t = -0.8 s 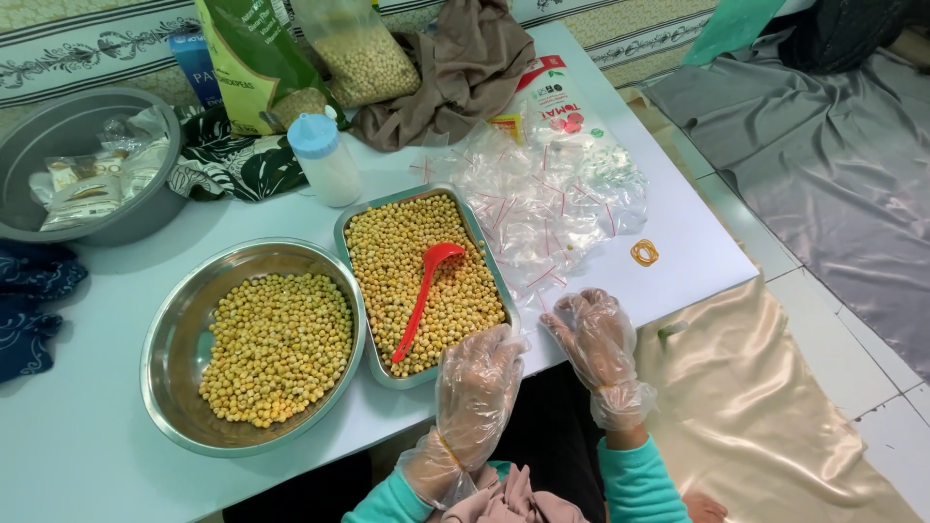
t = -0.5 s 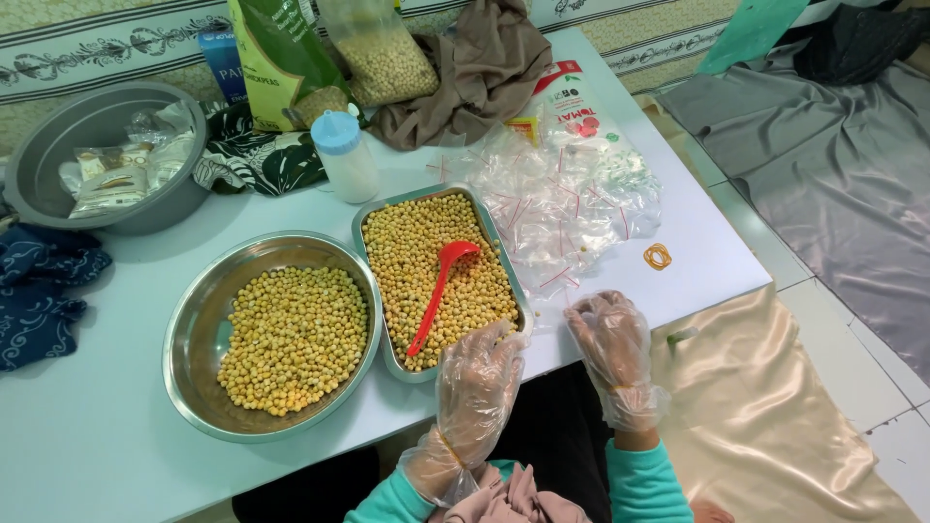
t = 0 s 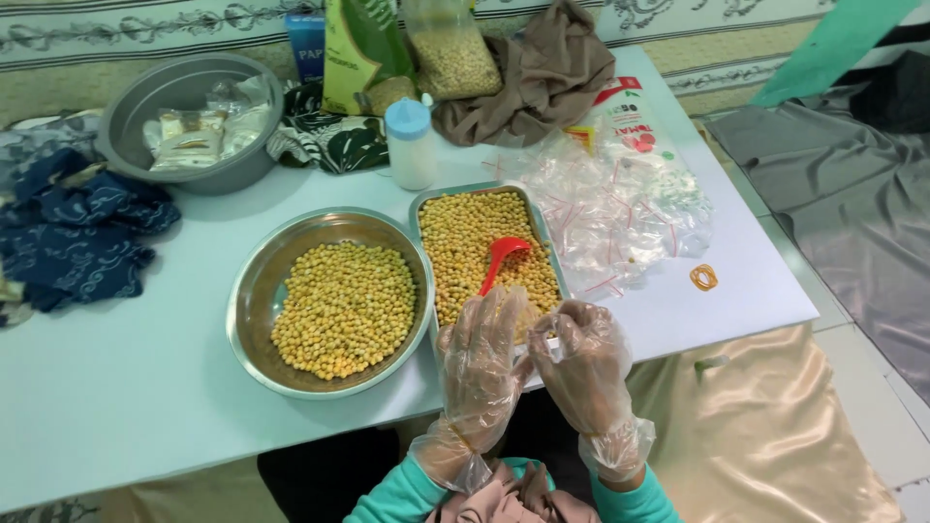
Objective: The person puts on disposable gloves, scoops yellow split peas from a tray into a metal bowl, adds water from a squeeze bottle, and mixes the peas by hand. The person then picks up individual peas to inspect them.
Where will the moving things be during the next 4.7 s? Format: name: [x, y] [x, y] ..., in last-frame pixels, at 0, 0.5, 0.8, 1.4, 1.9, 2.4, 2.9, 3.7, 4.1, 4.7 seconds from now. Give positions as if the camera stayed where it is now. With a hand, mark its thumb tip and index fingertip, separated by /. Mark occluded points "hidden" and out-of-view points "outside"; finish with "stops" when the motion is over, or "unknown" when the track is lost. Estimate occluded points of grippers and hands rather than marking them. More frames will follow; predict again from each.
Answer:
small clear plastic bag of peas: hidden [410, 349] [392, 353] [335, 339] [286, 344] [302, 336] [306, 339] [322, 333] stops
left hand: [538, 351]/[514, 297] [421, 361]/[382, 320] [401, 352]/[369, 322] [365, 340]/[337, 307] [316, 344]/[288, 321] [333, 346]/[299, 312] [337, 344]/[309, 309] [340, 336]/[315, 311] [347, 341]/[319, 315] [349, 340]/[323, 310]
right hand: [536, 336]/[543, 328] [408, 356]/[413, 340] [384, 354]/[397, 347] [342, 331]/[362, 330] [357, 319]/[356, 287] [344, 317]/[335, 321] [314, 326]/[296, 319] [339, 357]/[325, 316] [352, 330]/[344, 324] [326, 323]/[317, 315]

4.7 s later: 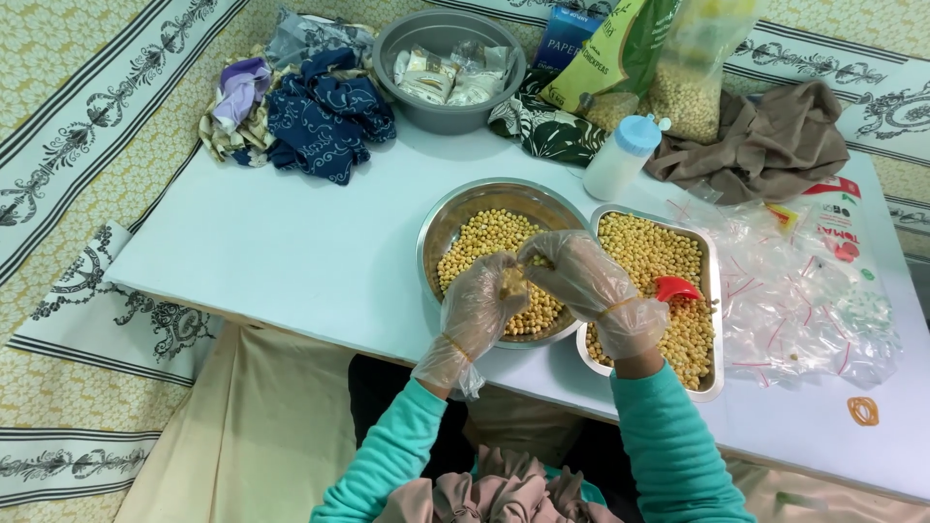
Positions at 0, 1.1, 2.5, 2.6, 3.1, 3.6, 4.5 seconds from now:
small clear plastic bag of peas: [513, 279] [513, 279] [514, 282] [516, 279] [534, 281] [536, 288] [533, 293]
left hand: [536, 297]/[522, 262] [533, 290]/[516, 261] [535, 291]/[517, 262] [538, 288]/[518, 260] [539, 310]/[530, 281] [546, 310]/[539, 290] [544, 319]/[535, 309]
right hand: [533, 274]/[522, 264] [529, 297]/[525, 288] [516, 285]/[521, 277] [515, 291]/[522, 281] [556, 270]/[548, 270] [552, 288]/[546, 277] [542, 287]/[534, 275]

